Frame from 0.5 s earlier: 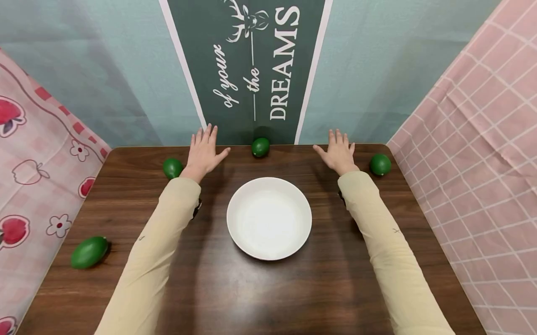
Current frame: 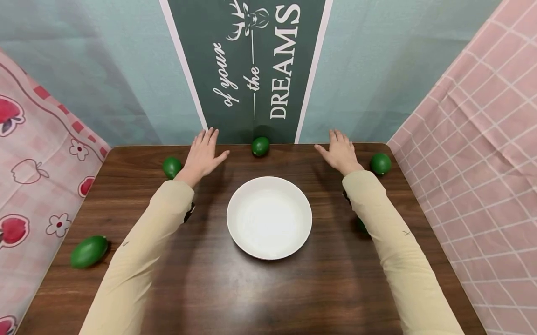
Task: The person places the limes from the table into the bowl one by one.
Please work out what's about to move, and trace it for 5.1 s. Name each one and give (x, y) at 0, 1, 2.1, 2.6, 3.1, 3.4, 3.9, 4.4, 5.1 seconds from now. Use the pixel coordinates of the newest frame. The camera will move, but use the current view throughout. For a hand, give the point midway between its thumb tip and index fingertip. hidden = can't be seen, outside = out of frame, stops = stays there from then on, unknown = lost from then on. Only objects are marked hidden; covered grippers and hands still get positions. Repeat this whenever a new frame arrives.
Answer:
left hand: (226, 140) (227, 148) (232, 165) (236, 173) (236, 177) (238, 181) (241, 188) (245, 194) (245, 199)
right hand: (331, 136) (330, 142) (339, 155) (344, 159) (348, 161) (351, 164) (356, 169) (359, 175) (362, 183)

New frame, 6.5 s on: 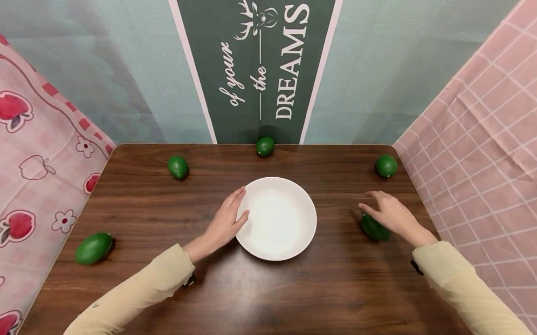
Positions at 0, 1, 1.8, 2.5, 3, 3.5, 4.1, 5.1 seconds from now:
green lime: (376, 228) (376, 228) (372, 225) (370, 223) (371, 220) (371, 212) (366, 204) (357, 199)
right hand: (371, 200) (373, 211) (372, 218) (370, 222) (373, 219) (373, 210) (368, 201) (358, 197)

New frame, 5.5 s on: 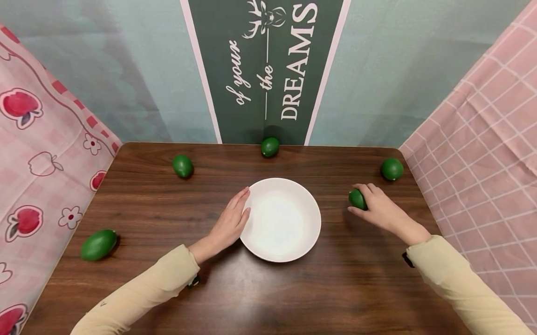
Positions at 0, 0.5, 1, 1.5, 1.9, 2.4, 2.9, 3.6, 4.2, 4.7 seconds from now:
green lime: (358, 200) (352, 198) (342, 187) (335, 175) (335, 181) (324, 186) (318, 189) (306, 184) (299, 187) (294, 194)
right hand: (360, 198) (353, 197) (345, 195) (337, 191) (331, 191) (323, 194) (316, 195) (306, 195) (301, 198) (297, 203)

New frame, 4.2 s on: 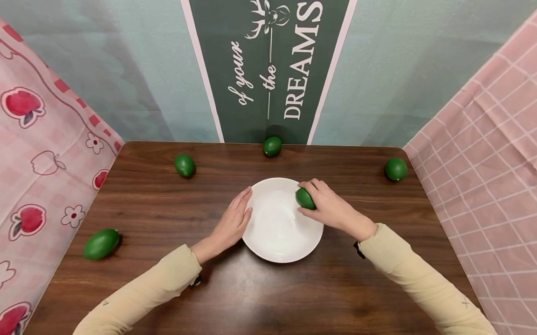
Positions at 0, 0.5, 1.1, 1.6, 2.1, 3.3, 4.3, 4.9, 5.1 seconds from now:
green lime: (305, 198) (299, 205) (300, 207) (290, 214) stops
right hand: (304, 200) (300, 205) (297, 208) (296, 208) (298, 208) (311, 198) (329, 193) (338, 190) (340, 190)

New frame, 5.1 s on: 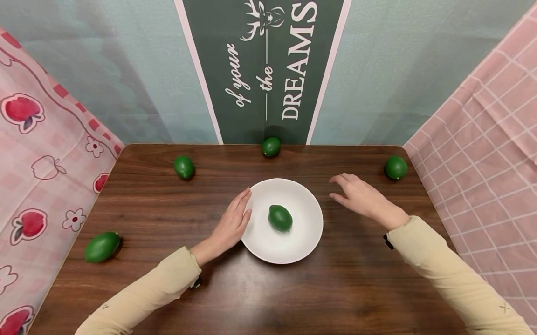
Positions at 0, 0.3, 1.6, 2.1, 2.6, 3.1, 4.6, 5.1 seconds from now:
right hand: (338, 189) (343, 190) (362, 182) (368, 178) (373, 170) (380, 165) (404, 155) (405, 160)

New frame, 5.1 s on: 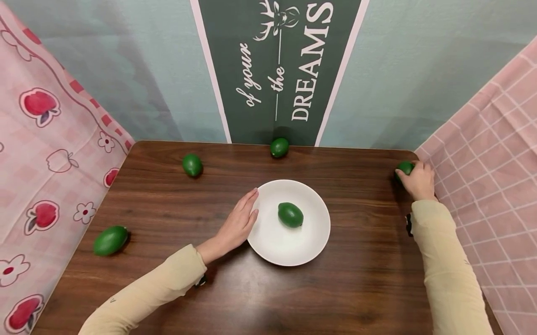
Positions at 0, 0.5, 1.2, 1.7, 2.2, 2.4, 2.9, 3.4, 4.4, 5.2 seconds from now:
green lime: (405, 172) (406, 173) (407, 174) (413, 170) (416, 167) (416, 168) (414, 168) (408, 166) (399, 163) (389, 166)
right hand: (416, 165) (414, 166) (414, 170) (421, 166) (424, 163) (424, 163) (421, 162) (416, 160) (405, 158) (394, 160)

